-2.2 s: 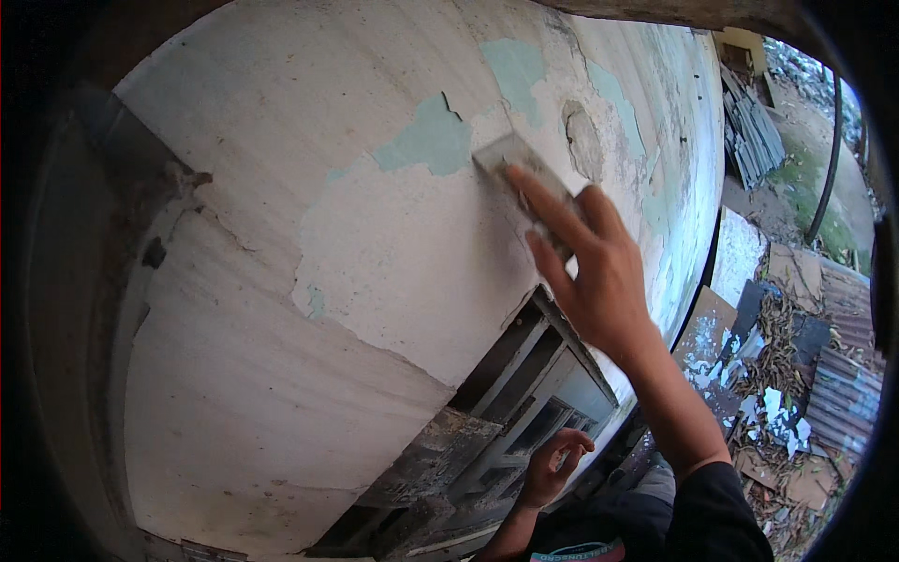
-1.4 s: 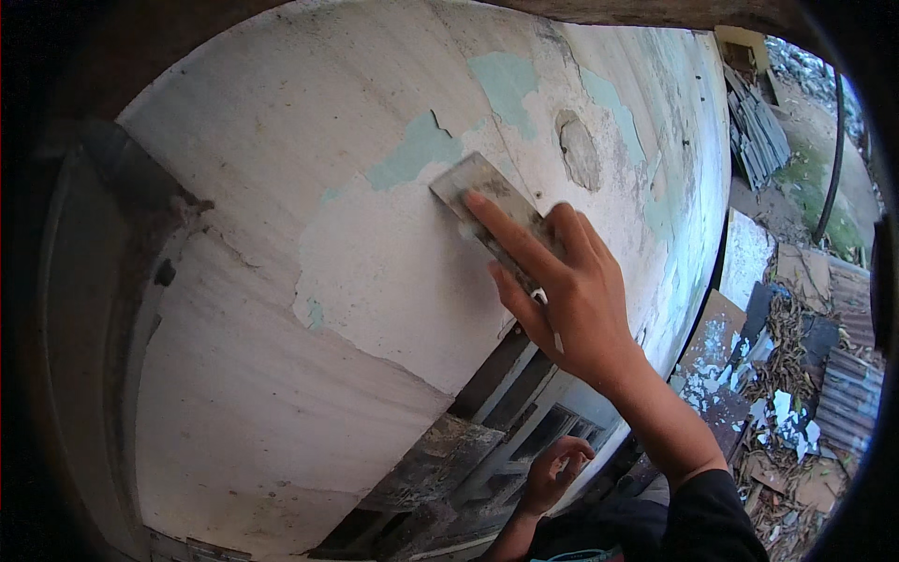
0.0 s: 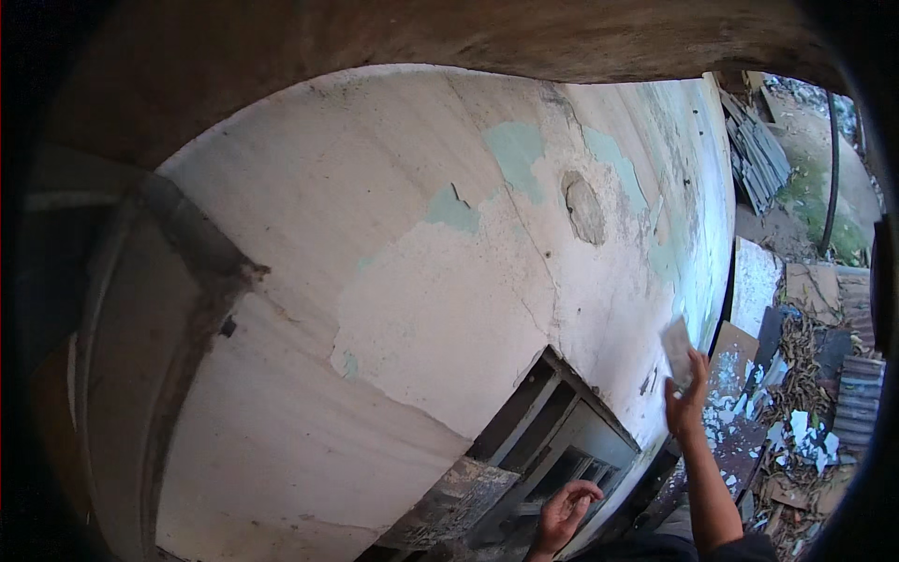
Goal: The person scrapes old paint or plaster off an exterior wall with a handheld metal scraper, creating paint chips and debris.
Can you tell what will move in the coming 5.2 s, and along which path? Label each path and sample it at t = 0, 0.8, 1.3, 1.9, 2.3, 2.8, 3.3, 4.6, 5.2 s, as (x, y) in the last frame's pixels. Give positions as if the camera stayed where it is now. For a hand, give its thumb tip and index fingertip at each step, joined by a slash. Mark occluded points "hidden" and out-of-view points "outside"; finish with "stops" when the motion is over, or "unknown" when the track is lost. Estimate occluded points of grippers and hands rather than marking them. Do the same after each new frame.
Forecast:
flat metal scraper: (678, 354) (704, 449) (569, 285) (552, 285) (548, 258) (547, 242) (553, 266) (559, 198) (561, 227)
left hand: (585, 498)/(593, 487) (613, 467)/(621, 455) (572, 485)/(578, 475) (589, 473)/(595, 470) stops
right hand: (669, 384)/(688, 352) (706, 462)/(706, 449) (571, 338)/(560, 290) (552, 336)/(538, 288) (550, 311)/(537, 261) (552, 296)/(535, 245) (558, 316)/(543, 265) (569, 251)/(549, 204) (567, 271)/(552, 225)

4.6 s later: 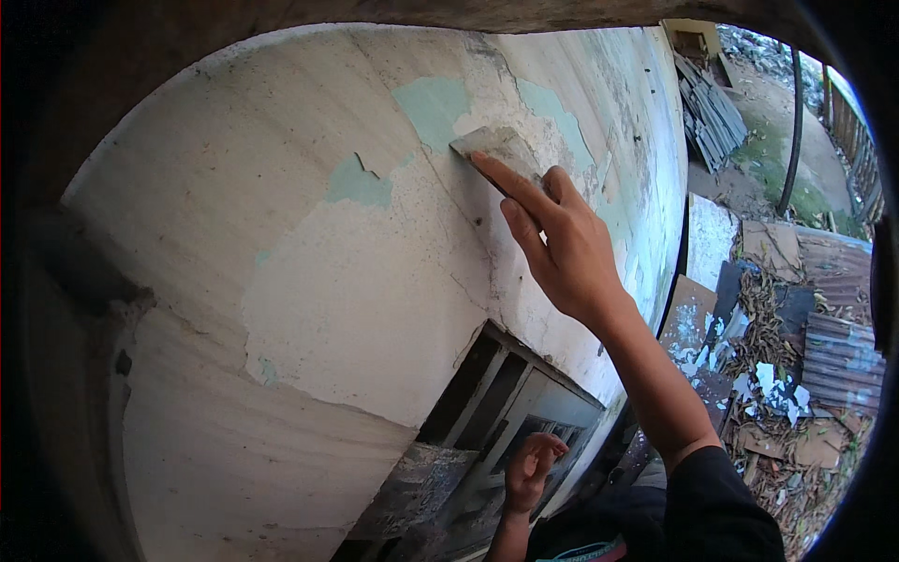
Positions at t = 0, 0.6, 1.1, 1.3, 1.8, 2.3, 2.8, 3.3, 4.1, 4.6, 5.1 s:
flat metal scraper: (497, 160) (501, 191) (487, 156) (477, 176) (479, 159) (491, 112) (492, 109) (483, 145) (471, 142) (478, 121) (483, 138)
right hand: (510, 217)/(486, 167) (509, 239)/(490, 189) (494, 208)/(473, 155) (489, 225)/(467, 174) (490, 204)/(478, 157) (508, 151)/(493, 112) (505, 150)/(492, 114) (496, 181)/(480, 141) (475, 183)/(458, 136) (486, 164)/(468, 121) (490, 169)/(475, 129)

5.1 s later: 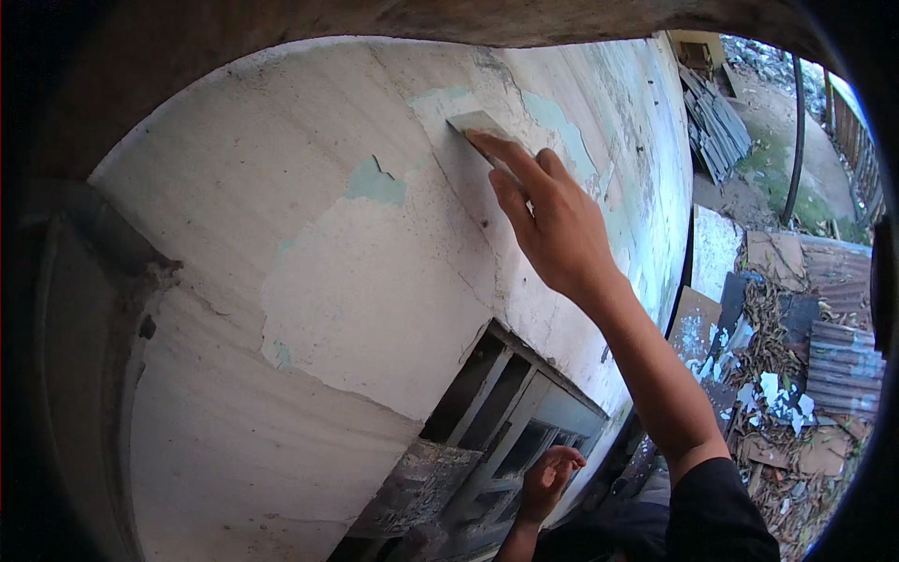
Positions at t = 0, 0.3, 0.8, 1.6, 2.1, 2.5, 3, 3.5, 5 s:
flat metal scraper: (489, 142) (498, 122) (683, 448) (603, 266) (662, 269) (677, 359) (629, 304) (658, 293) (642, 252)
left hand: (571, 462)/(576, 454) (577, 460)/(583, 453) (575, 457)/(581, 449) (589, 461)/(592, 445) (610, 425)/(611, 407) (599, 411)/(599, 397) (605, 408)/(609, 397) (611, 409)/(615, 400) (607, 420)/(603, 415)
right hand: (495, 172)/(481, 134) (517, 162)/(505, 125) (691, 436)/(675, 442) (603, 282)/(607, 256) (670, 269)/(668, 266) (681, 364)/(677, 356) (630, 308)/(632, 297) (653, 293)/(657, 290) (640, 263)/(642, 254)

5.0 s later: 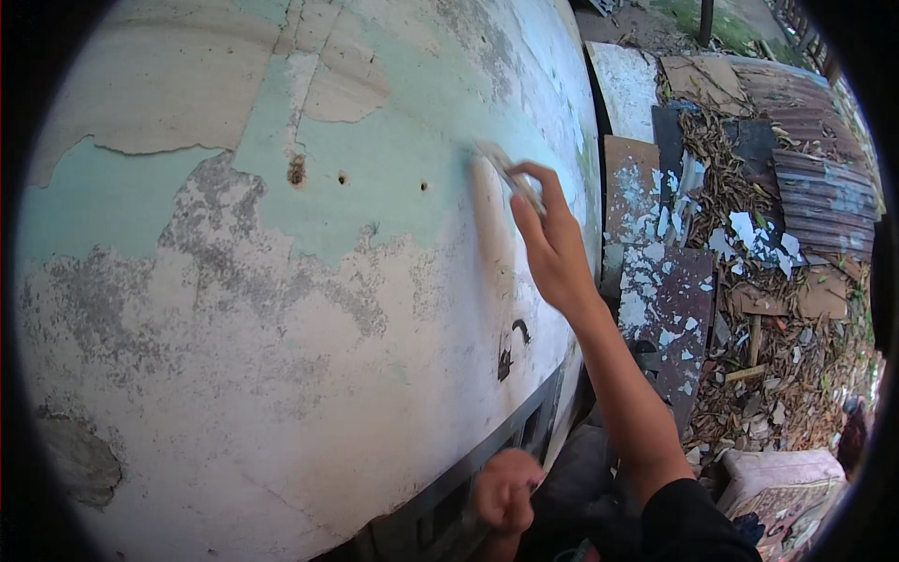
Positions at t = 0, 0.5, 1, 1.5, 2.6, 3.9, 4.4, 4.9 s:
flat metal scraper: (511, 177) (441, 267) (405, 317) (415, 188) (411, 299) (407, 259) (416, 296) (360, 276)
left hand: (530, 488)/(523, 481) outside outside (350, 559)/(348, 553) (345, 551)/(358, 534) (351, 538)/(364, 525) stops
right hand: (513, 204)/(514, 177) (439, 294)/(441, 248) (417, 368)/(416, 310) (419, 240)/(421, 185) (424, 348)/(409, 290) (420, 320)/(402, 254) (424, 344)/(406, 285) (386, 346)/(355, 278)

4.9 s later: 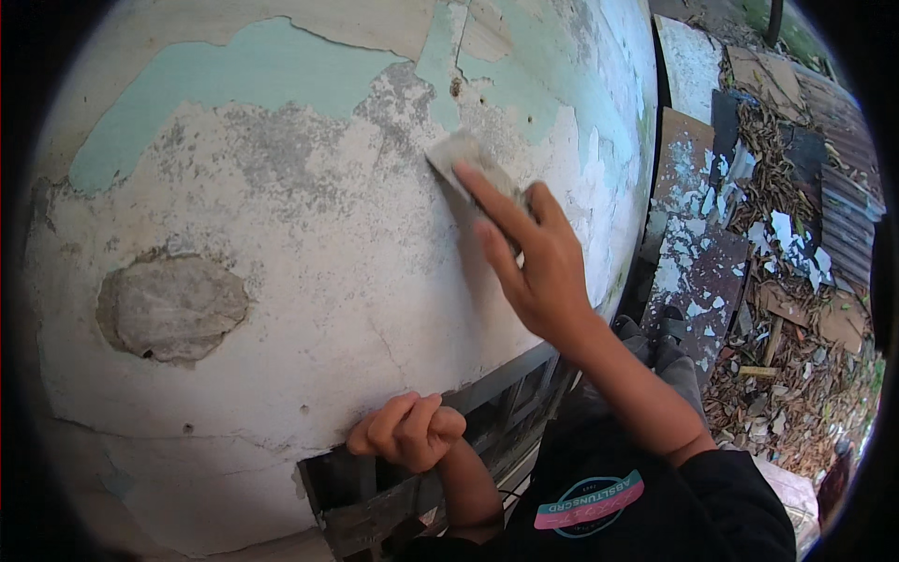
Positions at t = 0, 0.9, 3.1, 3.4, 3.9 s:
flat metal scraper: (473, 180) (470, 217) (729, 297) (668, 310) (525, 258)
left hand: (413, 410)/(427, 399) (417, 408)/(429, 397) outside outside outside
right hand: (483, 239)/(471, 180) (486, 274)/(465, 216) (729, 327)/(732, 290) (669, 342)/(669, 302) (519, 290)/(524, 231)

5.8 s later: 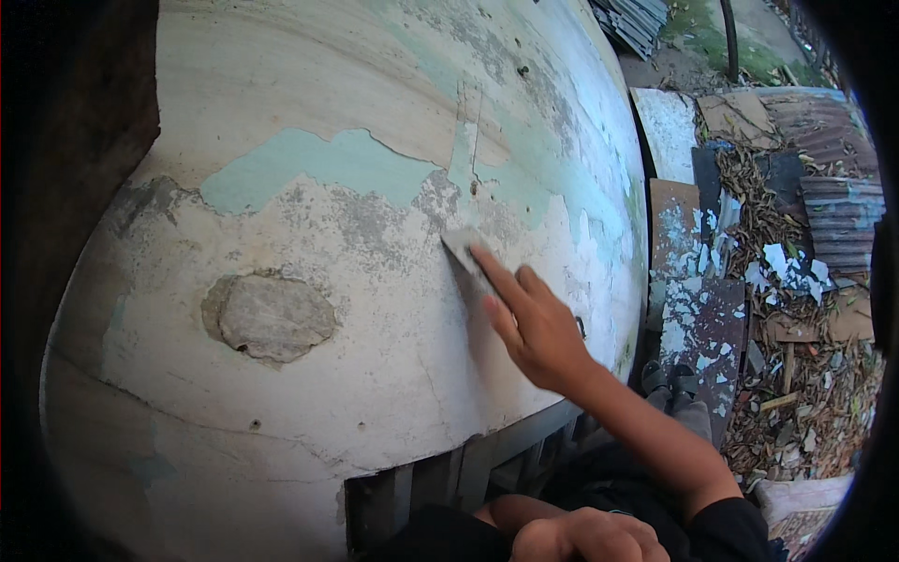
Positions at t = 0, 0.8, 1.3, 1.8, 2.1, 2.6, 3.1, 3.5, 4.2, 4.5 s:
flat metal scraper: (473, 260) (483, 248) (461, 200) (479, 155) (588, 177) (636, 310) (662, 318) (558, 307) (516, 274) (498, 238)
left hand: outside outside outside outside outside (444, 522)/(437, 494) (382, 448)/(388, 420) (434, 413)/(412, 395) (428, 436)/(405, 428) (425, 436)/(406, 432)
right hand: (488, 304)/(484, 249) (505, 287)/(493, 236) (482, 249)/(476, 196) (483, 167)/(485, 134) (595, 189)/(597, 169) (635, 327)/(636, 309) (674, 328)/(660, 315) (564, 322)/(554, 296) (514, 322)/(520, 264) (498, 288)/(501, 229)

